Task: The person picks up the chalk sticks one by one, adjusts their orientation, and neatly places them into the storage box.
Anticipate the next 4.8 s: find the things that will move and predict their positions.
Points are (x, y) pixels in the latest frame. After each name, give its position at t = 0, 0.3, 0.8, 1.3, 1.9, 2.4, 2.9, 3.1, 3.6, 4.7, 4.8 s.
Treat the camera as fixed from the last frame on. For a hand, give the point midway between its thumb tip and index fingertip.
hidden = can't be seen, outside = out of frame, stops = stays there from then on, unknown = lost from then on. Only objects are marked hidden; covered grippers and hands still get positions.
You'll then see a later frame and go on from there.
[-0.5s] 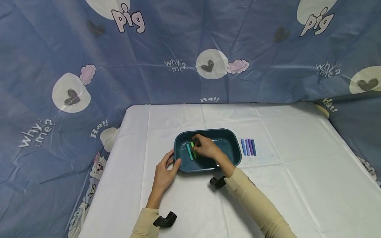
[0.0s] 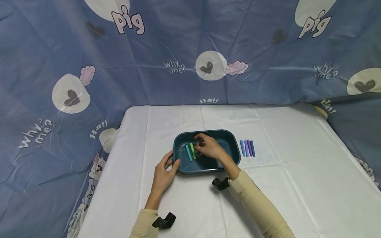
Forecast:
right hand: (190, 143) (191, 142) (194, 140) (198, 139) (204, 137) (208, 136) (214, 135) (216, 135) (220, 133) (230, 131) (231, 132)

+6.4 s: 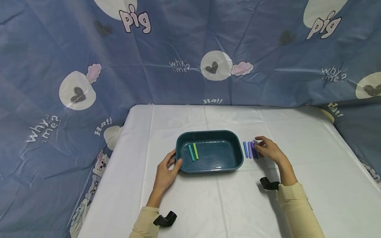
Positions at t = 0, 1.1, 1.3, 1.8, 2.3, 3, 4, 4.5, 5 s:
dark blue chalk stick: (257, 150) (256, 149) (256, 149) (255, 147) (251, 145) (244, 140) (236, 139) (232, 139) (226, 139)
right hand: (251, 142) (251, 144) (250, 144) (251, 142) (248, 139) (241, 135) (234, 133) (231, 133) (227, 133)

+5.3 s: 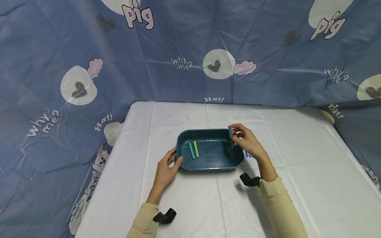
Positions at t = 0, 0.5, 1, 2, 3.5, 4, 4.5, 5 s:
dark blue chalk stick: (231, 138) (227, 138) (224, 138) (210, 140) (202, 147) stops
right hand: (226, 132) (222, 133) (218, 133) (204, 137) (197, 142) stops

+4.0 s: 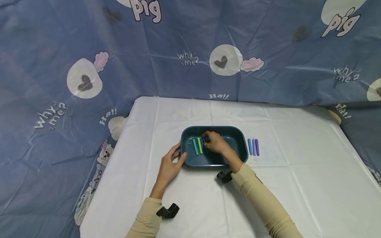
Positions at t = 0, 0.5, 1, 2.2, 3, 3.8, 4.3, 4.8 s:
right hand: (199, 140) (199, 140) (199, 140) (213, 133) (227, 131) (236, 131) (243, 130) (251, 132)

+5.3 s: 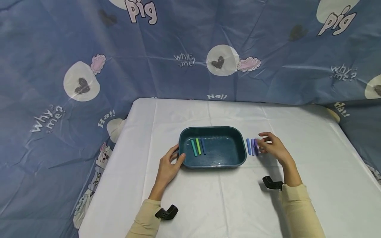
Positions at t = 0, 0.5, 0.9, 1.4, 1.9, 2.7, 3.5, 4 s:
purple chalk stick: (257, 147) (257, 147) (256, 146) (258, 146) (260, 144) (258, 139) (254, 137) (249, 137)
right hand: (254, 138) (252, 142) (251, 143) (252, 142) (253, 140) (253, 135) (248, 133) (244, 133)

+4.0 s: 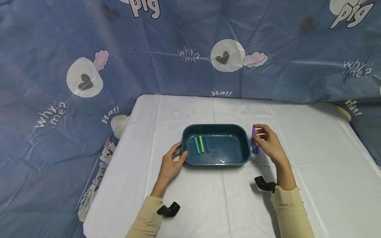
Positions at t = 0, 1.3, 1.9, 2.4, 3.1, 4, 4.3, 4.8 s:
purple chalk stick: (253, 136) (242, 133) (236, 134) (233, 134) (227, 134) (223, 134) (221, 134) (218, 136)
right hand: (249, 131) (238, 128) (232, 128) (229, 129) (224, 130) (218, 130) (217, 130) (214, 132)

